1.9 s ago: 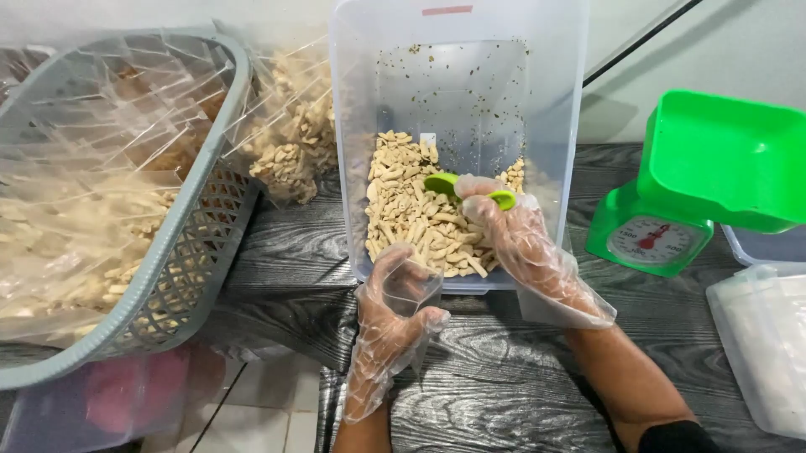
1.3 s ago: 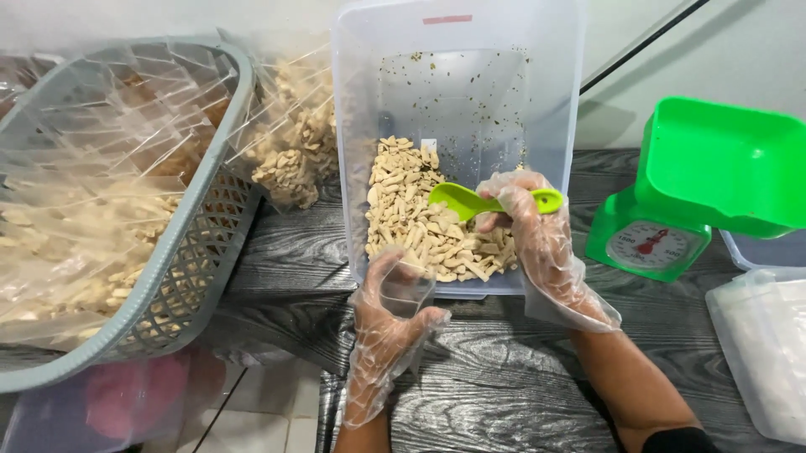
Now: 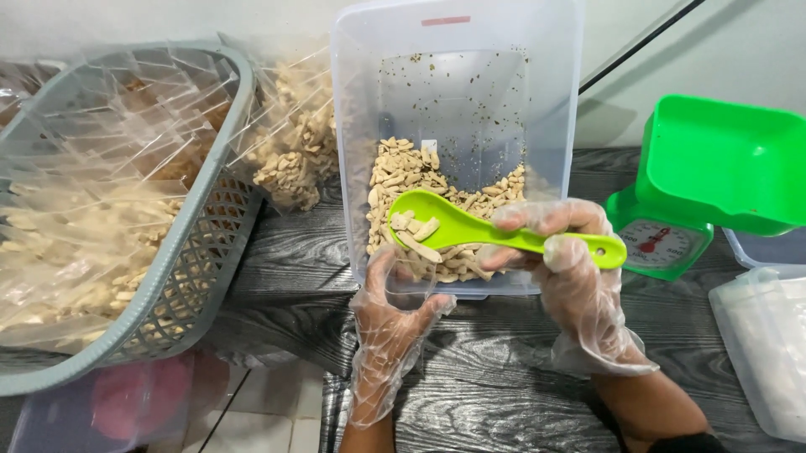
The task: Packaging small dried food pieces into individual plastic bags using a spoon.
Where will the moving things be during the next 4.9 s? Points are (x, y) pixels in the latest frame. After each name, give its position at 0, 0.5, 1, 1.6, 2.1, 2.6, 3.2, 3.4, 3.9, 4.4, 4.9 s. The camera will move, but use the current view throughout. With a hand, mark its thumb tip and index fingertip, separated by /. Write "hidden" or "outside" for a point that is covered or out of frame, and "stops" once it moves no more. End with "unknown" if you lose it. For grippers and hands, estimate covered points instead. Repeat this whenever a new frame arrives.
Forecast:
lime green plastic spoon: (485, 232) (476, 258) (483, 277) (488, 248) (463, 210) (463, 210) (463, 210) (463, 210) (463, 210) (463, 210) (485, 190)
small clear plastic bag: (411, 284) (407, 286) (408, 288) (407, 285) (414, 294) (426, 298) (405, 286) (386, 290) (367, 294) (375, 290) (384, 290)
left hand: (443, 297)/(391, 245) (445, 297)/(402, 249) (443, 295)/(394, 243) (442, 292)/(398, 251) (448, 292)/(408, 262) (450, 293)/(426, 275) (429, 283)/(400, 260) (413, 283)/(382, 260) (392, 277)/(358, 254) (403, 280)/(368, 257) (410, 281)/(372, 254)
right hand: (562, 241)/(544, 228) (542, 304)/(519, 283) (564, 330)/(528, 308) (588, 294)/(546, 273) (459, 233)/(456, 225) (454, 305)/(444, 285) (467, 200)/(466, 207) (472, 203)/(462, 204) (473, 201)/(473, 206) (449, 224)/(446, 200) (470, 221)/(461, 200)

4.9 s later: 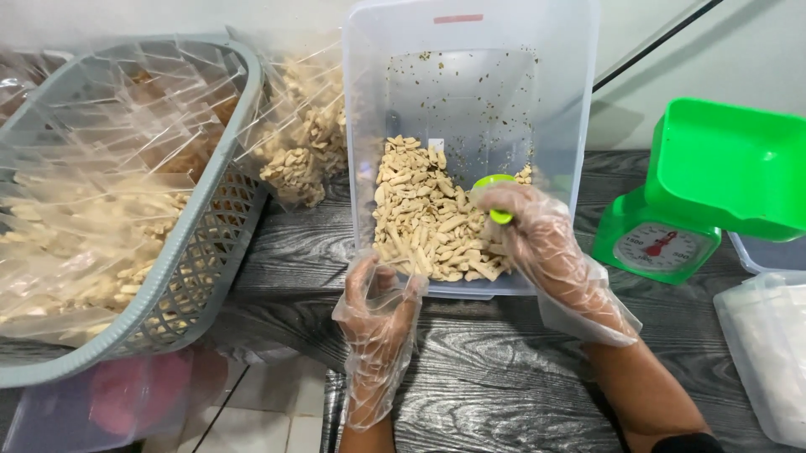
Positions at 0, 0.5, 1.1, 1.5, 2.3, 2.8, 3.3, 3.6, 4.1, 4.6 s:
lime green plastic spoon: (495, 190) (511, 179) (468, 176) (507, 179) (537, 202) (508, 162) (490, 176) (487, 182) (488, 185) (494, 183)
small clear plastic bag: (390, 289) (392, 285) (393, 285) (401, 281) (426, 231) (412, 216) (411, 218) (402, 214) (400, 215) (397, 220)
left hand: (418, 280)/(379, 253) (425, 280)/(380, 253) (427, 282)/(384, 256) (442, 289)/(384, 249) (472, 228)/(404, 183) (453, 221)/(399, 182) (447, 220)/(397, 188) (433, 216)/(381, 182) (429, 219)/(375, 184) (428, 225)/(374, 188)
right hand: (478, 221)/(470, 200) (487, 178)/(489, 171) (486, 151)/(469, 157) (574, 156)/(556, 157) (632, 259)/(589, 234) (513, 177)/(505, 168) (505, 168)/(492, 171) (521, 159)/(501, 174) (520, 157)/(508, 172) (531, 151)/(516, 160)

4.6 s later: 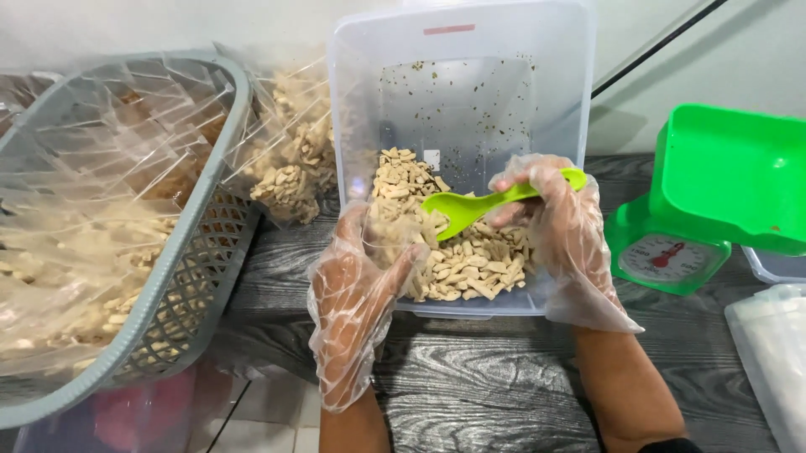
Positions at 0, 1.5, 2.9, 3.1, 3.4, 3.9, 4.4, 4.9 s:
lime green plastic spoon: (491, 201) (506, 194) (466, 186) (458, 193) (449, 152) (437, 152) (484, 191) (499, 194)
right hand: (529, 166)/(513, 175) (563, 165)/(547, 172) (464, 207)/(462, 205) (480, 199)/(466, 195) (464, 173)/(454, 167) (442, 124)/(445, 139) (508, 155)/(489, 164) (557, 153)/(548, 160)

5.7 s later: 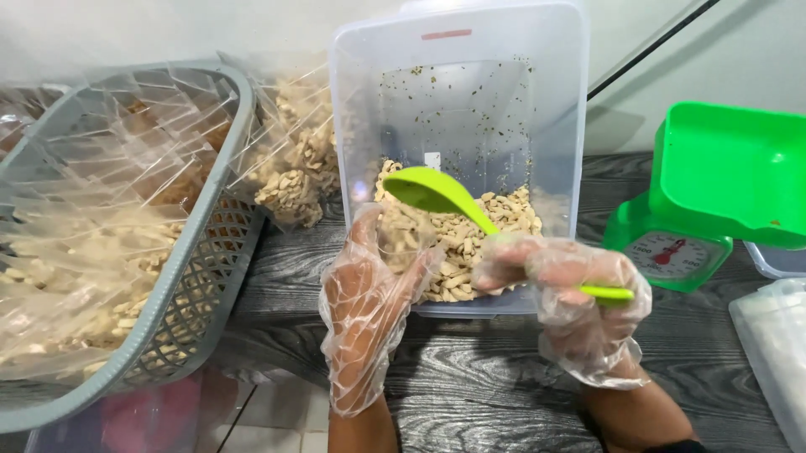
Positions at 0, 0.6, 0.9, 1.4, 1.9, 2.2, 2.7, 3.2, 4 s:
lime green plastic spoon: (485, 224) (448, 209) (475, 205) (491, 199) (489, 202) (521, 188) (485, 237) (467, 192) (479, 207)
small clear plastic bag: (403, 242) (389, 241) (390, 240) (399, 240) (398, 240) (407, 243) (405, 242) (372, 256) (394, 246)
left hand: (432, 248)/(377, 208) (418, 243)/(361, 205) (414, 245)/(370, 208) (429, 246)/(370, 212) (428, 250)/(368, 212) (438, 249)/(382, 211) (440, 241)/(384, 208) (411, 257)/(353, 205) (430, 247)/(371, 211)
right hand: (575, 306)/(534, 263) (461, 241)/(444, 241) (502, 201)/(487, 207) (521, 170)/(515, 170) (527, 175)/(542, 164) (605, 177)/(612, 169) (604, 323)/(587, 309) (479, 205)/(468, 201) (506, 187)/(485, 194)

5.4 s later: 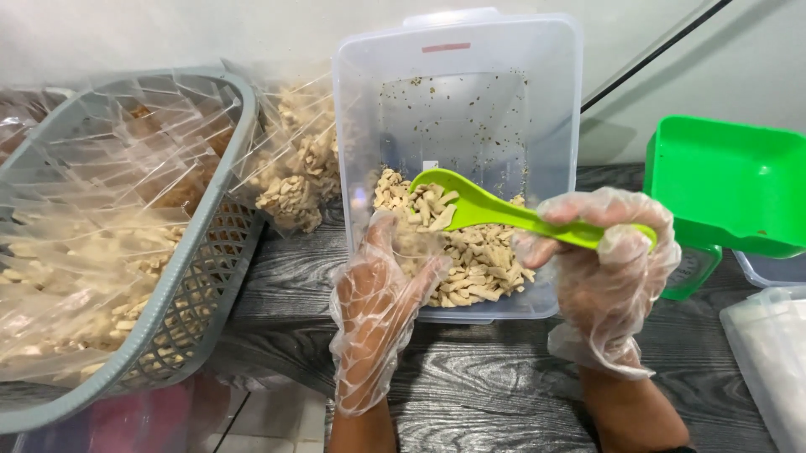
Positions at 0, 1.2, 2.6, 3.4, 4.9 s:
lime green plastic spoon: (516, 218) (454, 208) (515, 199) (479, 251) (479, 216)
small clear plastic bag: (413, 248) (386, 245) (397, 246) (390, 250) (390, 253)
left hand: (443, 253)/(388, 216) (417, 247)/(363, 207) (424, 245)/(374, 216) (423, 247)/(369, 206) (424, 257)/(375, 211)
right hand: (615, 235)/(595, 222) (474, 215)/(460, 219) (624, 170)/(597, 178) (616, 370)/(582, 334) (514, 190)/(502, 193)

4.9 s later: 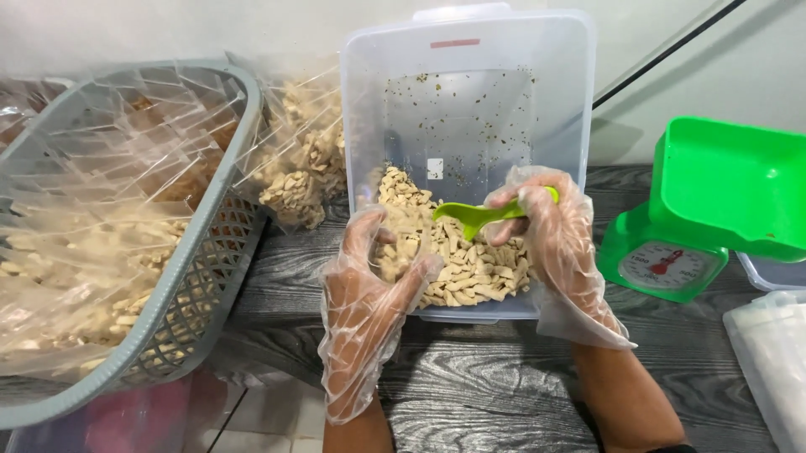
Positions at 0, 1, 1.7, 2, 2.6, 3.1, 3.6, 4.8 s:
lime green plastic spoon: (489, 214) (482, 214) (521, 200) (505, 234) (536, 239) (502, 192) (488, 207) (494, 205)
small clear plastic bag: (399, 249) (403, 250) (407, 247) (408, 246) (391, 253) (335, 311) (363, 289) (380, 269)
left hand: (435, 255)/(383, 207) (436, 252)/(385, 211) (438, 248)/(392, 215) (436, 241)/(392, 216) (426, 256)/(386, 213) (312, 345)/(323, 221) (393, 297)/(360, 212) (425, 272)/(368, 209)
right hand: (524, 188)/(512, 191) (522, 180)/(505, 197) (639, 194)/(613, 192) (602, 292)/(575, 258) (671, 336)/(572, 325) (489, 212)/(484, 207) (518, 185)/(511, 189) (573, 174)/(569, 171)

